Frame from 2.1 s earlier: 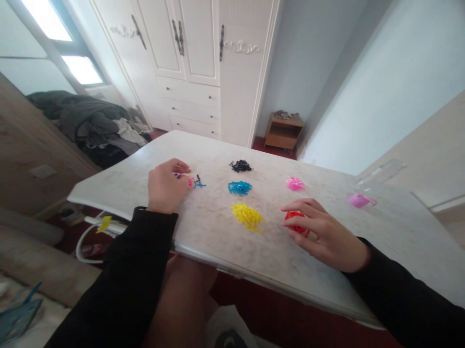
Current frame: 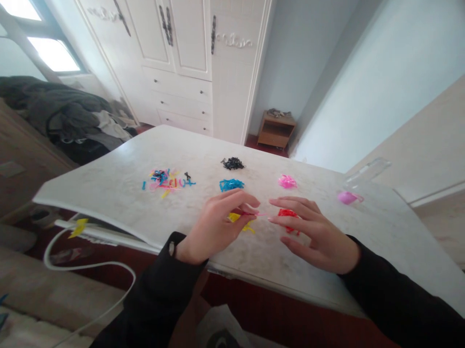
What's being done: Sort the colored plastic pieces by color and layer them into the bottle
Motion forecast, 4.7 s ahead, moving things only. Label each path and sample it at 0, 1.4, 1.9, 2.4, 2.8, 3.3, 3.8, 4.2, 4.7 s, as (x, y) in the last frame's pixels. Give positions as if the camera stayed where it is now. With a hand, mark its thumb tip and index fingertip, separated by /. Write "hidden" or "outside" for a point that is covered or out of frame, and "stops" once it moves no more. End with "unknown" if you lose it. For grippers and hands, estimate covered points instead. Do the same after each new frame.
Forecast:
pink plastic piece: (257, 214) (252, 223) (256, 225) (288, 189) hidden hidden hidden hidden hidden
red plastic piece: hidden (246, 222) (250, 223) (254, 225) (253, 227) (254, 233) (257, 238) (261, 239) (298, 213)
left hand: (253, 213)/(257, 209) (251, 224)/(259, 202) (255, 227)/(258, 202) (253, 225)/(254, 200) (253, 229)/(254, 202) (259, 237)/(260, 204) (262, 242)/(265, 208) (261, 238)/(262, 207) (260, 231)/(257, 214)
right hand: (283, 236)/(268, 222) (279, 235)/(266, 225) (278, 254)/(261, 231) (297, 205)/(286, 196) (294, 192)/(290, 183) (282, 244)/(270, 234) (283, 263)/(265, 260) (280, 264)/(260, 246) (301, 203)/(301, 220)

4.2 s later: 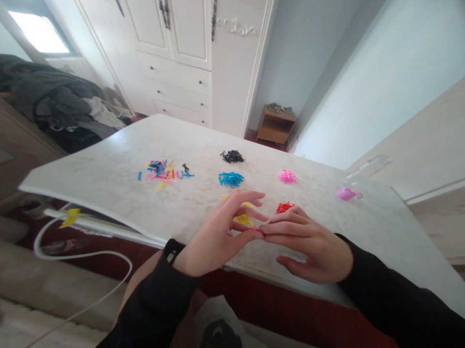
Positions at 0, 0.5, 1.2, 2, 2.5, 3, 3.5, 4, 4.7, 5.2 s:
red plastic piece: (260, 232) (298, 207) hidden hidden hidden hidden hidden hidden hidden hidden
pink plastic piece: hidden (259, 225) (261, 227) (263, 226) (266, 226) (292, 175) hidden hidden hidden hidden
left hand: (260, 231)/(262, 200) (259, 224)/(257, 208) (259, 228)/(261, 211) (262, 231)/(262, 210) (261, 231)/(262, 210) (258, 232)/(263, 214) (252, 225)/(259, 220) (173, 161)/(181, 158) (177, 164)/(183, 165) (177, 173)/(183, 171)
right hand: (278, 257)/(260, 239) (302, 197)/(300, 214) (292, 218)/(287, 224) (279, 257)/(263, 234) (282, 245)/(267, 229) (296, 182)/(292, 176) (295, 183)/(291, 178) (296, 186)/(290, 184) (295, 190)/(290, 184) (294, 191)/(289, 187)

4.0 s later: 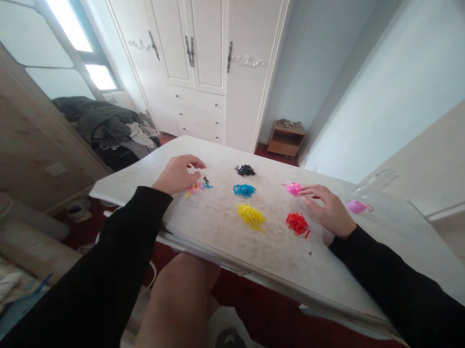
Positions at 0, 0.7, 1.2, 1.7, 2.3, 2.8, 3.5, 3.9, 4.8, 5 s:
blue plastic piece: hidden (209, 186) (209, 186) (209, 186) (209, 186) (212, 185) (217, 182) (237, 184) hidden hidden
left hand: (198, 175)/(204, 172) (200, 177)/(204, 178) (200, 185)/(204, 183) (202, 187)/(206, 185) (201, 182)/(202, 184) (209, 183)/(214, 186) (215, 182)/(221, 185) (236, 183)/(241, 185) (272, 197)/(272, 199) (275, 199)/(275, 202)
right hand: (303, 198)/(298, 195) (303, 201)/(298, 196) (302, 202)/(297, 199) (302, 203)/(298, 202) (302, 204)/(298, 204) (301, 206)/(297, 205) (299, 209)/(295, 208) (299, 208)/(295, 209) (289, 223)/(276, 208) (288, 225)/(274, 208)

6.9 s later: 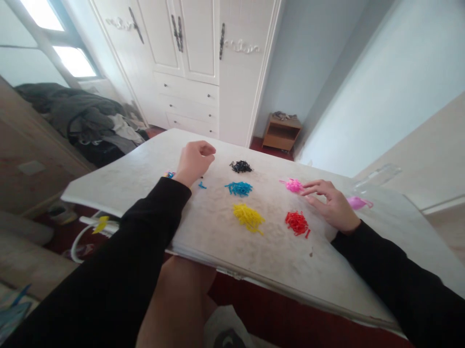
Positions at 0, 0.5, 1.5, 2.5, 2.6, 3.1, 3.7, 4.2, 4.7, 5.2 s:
blue plastic piece: (202, 186) (203, 185) (235, 182) hidden hidden hidden hidden hidden hidden hidden
black plastic piece: hidden hidden hidden (224, 165) (234, 162) hidden hidden hidden hidden hidden
blue plastic piece: hidden hidden hidden hidden hidden hidden hidden hidden (194, 179) (284, 178)
left hand: (212, 159)/(216, 156) (200, 187)/(207, 182) (234, 182)/(233, 180) (221, 167)/(221, 170) (231, 164)/(230, 165) (183, 165)/(184, 168) (178, 181)/(178, 184) (172, 172)/(171, 175) (201, 174)/(198, 175) (287, 180)/(283, 175)
right hand: (306, 197)/(302, 198) (304, 198)/(300, 199) (304, 199)/(301, 202) (301, 200)/(299, 204) (302, 200)/(299, 203) (301, 201)/(298, 204) (300, 202)/(297, 204) (299, 203)/(297, 205) (299, 203)/(296, 205) (298, 208)/(292, 195)

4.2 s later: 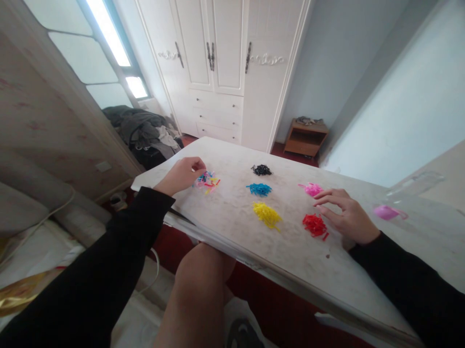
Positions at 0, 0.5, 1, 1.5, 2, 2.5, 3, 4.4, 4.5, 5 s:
blue plastic piece: hidden (222, 177) (302, 180) (305, 189) (307, 190) (308, 191) (307, 191) (299, 175) (299, 176) (294, 169)
pink plastic piece: hidden hidden (304, 177) (306, 186) (307, 189) (306, 191) (304, 193) (320, 186) hidden hidden
left hand: (205, 171)/(204, 174) (227, 173)/(224, 174) (304, 182)/(301, 177) (304, 188)/(305, 188) (304, 190)/(305, 193) (303, 191)/(305, 192) (302, 191)/(306, 193) (292, 175)/(296, 178) (292, 176)/(296, 178) (288, 169)/(290, 172)
right hand: (316, 205)/(315, 208) (317, 205)/(314, 207) (315, 208)/(309, 196) (310, 215)/(302, 192) (311, 216)/(304, 190) (312, 216)/(303, 192) (312, 217)/(301, 194) (324, 201)/(321, 188) stops

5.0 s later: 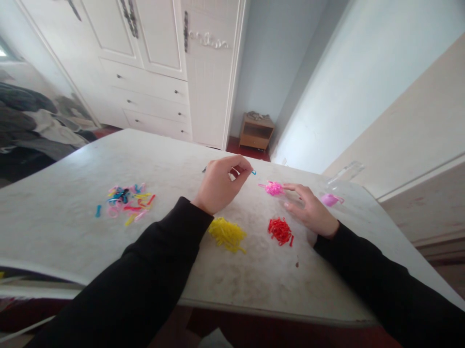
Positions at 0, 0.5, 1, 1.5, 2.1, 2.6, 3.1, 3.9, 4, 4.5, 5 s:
blue and pink plastic pieces: hidden hidden hidden hidden hidden hidden hidden hidden (151, 186) (177, 181) (266, 199)
left hand: (247, 172)/(250, 175) (217, 189)/(223, 190) (216, 189)/(220, 191) (212, 188)/(216, 189) (142, 166)/(142, 166) (139, 188)/(131, 189) (136, 188)/(134, 195) (149, 186)/(139, 189) (148, 187)/(144, 189) (171, 183)/(169, 188) (262, 197)/(263, 199)
right hand: (285, 203)/(281, 188) (285, 203)/(280, 190) (285, 204)/(280, 192) (286, 205)/(280, 195) (286, 206)/(280, 198) (285, 206)/(279, 200) (284, 207)/(279, 203) (283, 210)/(279, 208) (283, 210)/(279, 208) (283, 212)/(279, 210) (277, 232)/(264, 210)

